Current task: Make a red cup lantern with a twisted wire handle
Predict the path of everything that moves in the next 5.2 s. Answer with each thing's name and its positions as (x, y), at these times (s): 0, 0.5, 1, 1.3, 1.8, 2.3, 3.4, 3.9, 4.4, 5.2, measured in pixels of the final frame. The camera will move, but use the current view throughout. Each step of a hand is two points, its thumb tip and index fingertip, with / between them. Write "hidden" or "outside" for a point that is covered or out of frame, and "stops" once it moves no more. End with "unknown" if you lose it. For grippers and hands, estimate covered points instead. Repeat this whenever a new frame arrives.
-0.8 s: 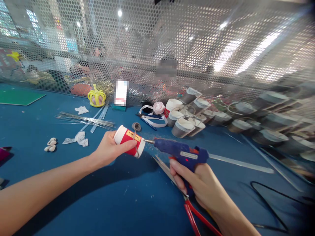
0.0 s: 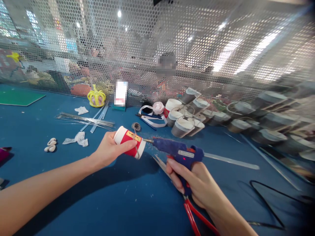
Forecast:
red and white paper cup: (130, 142) (129, 142) (129, 143) (129, 143) (128, 142) (130, 143) (130, 142) (134, 150) (136, 153) (134, 151)
blue hot glue gun: (180, 153) (180, 153) (179, 155) (179, 155) (176, 159) (178, 151) (170, 145) (179, 151) stops
thin gray twine strand: (137, 147) (136, 146) (135, 146) (136, 145) (135, 142) (137, 148) (137, 145) (141, 147) (147, 150) (147, 148)
left hand: (137, 141)/(135, 142) (136, 139)/(135, 139) (135, 138)/(134, 139) (135, 138)/(134, 138) (134, 135)/(133, 135) (137, 141)/(135, 142) (137, 142)/(135, 143) (141, 163)/(142, 161) (143, 159)/(141, 163) (145, 163)/(140, 164)
right hand: (166, 158)/(169, 173) (166, 160)/(169, 174) (165, 161)/(168, 175) (165, 160)/(168, 173) (162, 164)/(166, 177) (168, 155)/(168, 169) (163, 139)/(162, 146) (140, 143)/(138, 146) (151, 137)/(149, 143) (144, 153)/(147, 158)

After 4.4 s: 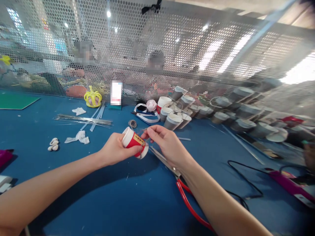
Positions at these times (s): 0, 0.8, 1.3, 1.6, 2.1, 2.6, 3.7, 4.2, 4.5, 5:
thin gray twine strand: (144, 140) (145, 138) (145, 138) (145, 138) (146, 138) (145, 141) (143, 138) (134, 130) (139, 153) (140, 154)
left hand: (142, 148)/(140, 151) (144, 151)/(139, 153) (143, 141)/(139, 144) (142, 142)/(140, 145) (143, 142)/(139, 145) (142, 143)/(139, 145) (141, 138)/(139, 140) (140, 132)/(137, 139) (143, 141)/(143, 137) (142, 139)/(142, 137)
right hand: (147, 128)/(145, 134) (142, 143)/(145, 147) (149, 137)/(148, 134) (150, 137)/(149, 134) (149, 136)/(148, 134) (148, 138)/(146, 136) (150, 138)/(146, 138) (147, 139)/(143, 138) (149, 136)/(144, 134) (152, 135)/(149, 131)

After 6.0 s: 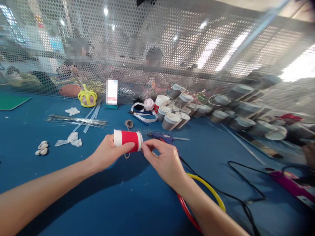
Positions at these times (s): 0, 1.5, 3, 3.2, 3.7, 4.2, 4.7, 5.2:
red and white paper cup: (128, 141) (127, 142) (132, 142) (128, 145) (130, 145) (128, 150) (123, 143) (123, 139)
blue hot glue gun: (165, 138) (165, 138) (165, 138) (165, 138) (165, 138) (165, 138) (165, 138) (168, 127)
thin gray twine strand: (127, 156) (126, 157) hidden hidden (138, 148) (135, 152) (132, 144) (131, 141)
left hand: (135, 144)/(136, 141) (135, 140)/(135, 141) (137, 150)/(139, 145) (133, 136)/(137, 140) (137, 149)/(138, 149) (136, 144)/(133, 150) (130, 137)/(127, 144) (128, 135)/(127, 142)
right hand: (145, 146)/(141, 150) (144, 147)/(141, 151) (147, 139)/(147, 145) (143, 147)/(144, 151) (146, 142)/(135, 140) (146, 139)/(135, 140) (168, 135)/(172, 135) (165, 137)/(168, 134)

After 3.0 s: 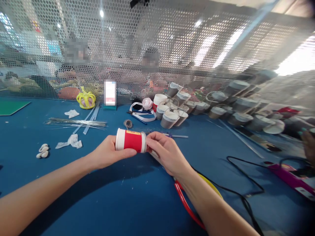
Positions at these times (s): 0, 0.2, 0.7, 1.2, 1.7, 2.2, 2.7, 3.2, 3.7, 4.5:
red and white paper cup: (131, 141) (127, 145) (128, 144) (127, 149) (123, 142) stops
blue hot glue gun: (166, 136) (166, 136) (166, 136) (166, 136) (166, 136) (165, 125) (161, 143) (165, 149) (164, 147) (159, 144)
thin gray twine strand: hidden hidden (137, 146) (134, 151) (131, 143) (129, 140) stops
left hand: (136, 149)/(138, 144) (131, 135)/(135, 139) (136, 148)/(137, 148) (134, 143)/(132, 149) (129, 136)/(126, 144) (127, 134)/(126, 141) (125, 132)/(125, 139) (125, 131)/(125, 139) (126, 132)/(126, 139) (126, 130)/(125, 137)
right hand: (145, 138)/(146, 143) (141, 145)/(142, 150) (144, 140)/(133, 139) (144, 138)/(134, 139) (167, 133)/(170, 133) (163, 135)/(166, 132) (153, 152)/(158, 161) (164, 164)/(152, 157) (160, 163)/(153, 158) (153, 151)/(158, 163)

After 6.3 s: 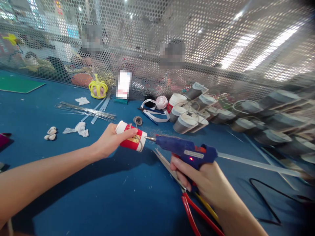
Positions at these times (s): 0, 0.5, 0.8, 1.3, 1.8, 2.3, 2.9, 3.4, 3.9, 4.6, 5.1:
left hand: (137, 130)/(137, 136) (138, 130)/(138, 136) (139, 131)/(138, 136) (138, 129)/(138, 135) (138, 129)/(138, 134) (137, 129)/(136, 135) (139, 132)/(138, 137) (139, 135)/(141, 141) (140, 138)/(141, 143) (138, 134)/(139, 140) (139, 135)/(140, 140)
right hand: (170, 156)/(173, 168) (170, 156)/(176, 171) (171, 155)/(169, 163) (169, 156)/(168, 165) (169, 155)/(168, 165) (169, 157)/(168, 167) (171, 154)/(169, 165) (171, 155)/(170, 167) stops

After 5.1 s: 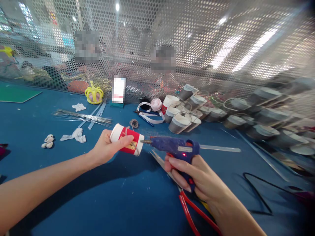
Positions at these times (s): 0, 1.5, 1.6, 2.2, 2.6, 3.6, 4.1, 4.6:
red and white paper cup: (127, 140) (132, 153) (131, 152) (133, 155) (133, 155) (132, 152) stops
thin gray twine strand: (134, 144) (134, 139) (134, 138) (145, 143) (145, 144) (143, 145) (143, 145) (135, 137)
left hand: (133, 137)/(135, 142) (139, 145)/(135, 157) (138, 143)/(133, 157) (140, 142)/(139, 153) (140, 148)/(139, 155) (138, 141)/(137, 151) (137, 140)/(134, 150) (136, 135)/(133, 145)
right hand: (166, 154)/(166, 167) (134, 154)/(139, 152) (135, 152)/(139, 155) (149, 145)/(148, 141) (149, 145)/(149, 142) (154, 147)/(146, 146) (151, 150)/(145, 147) (146, 149)/(142, 146)

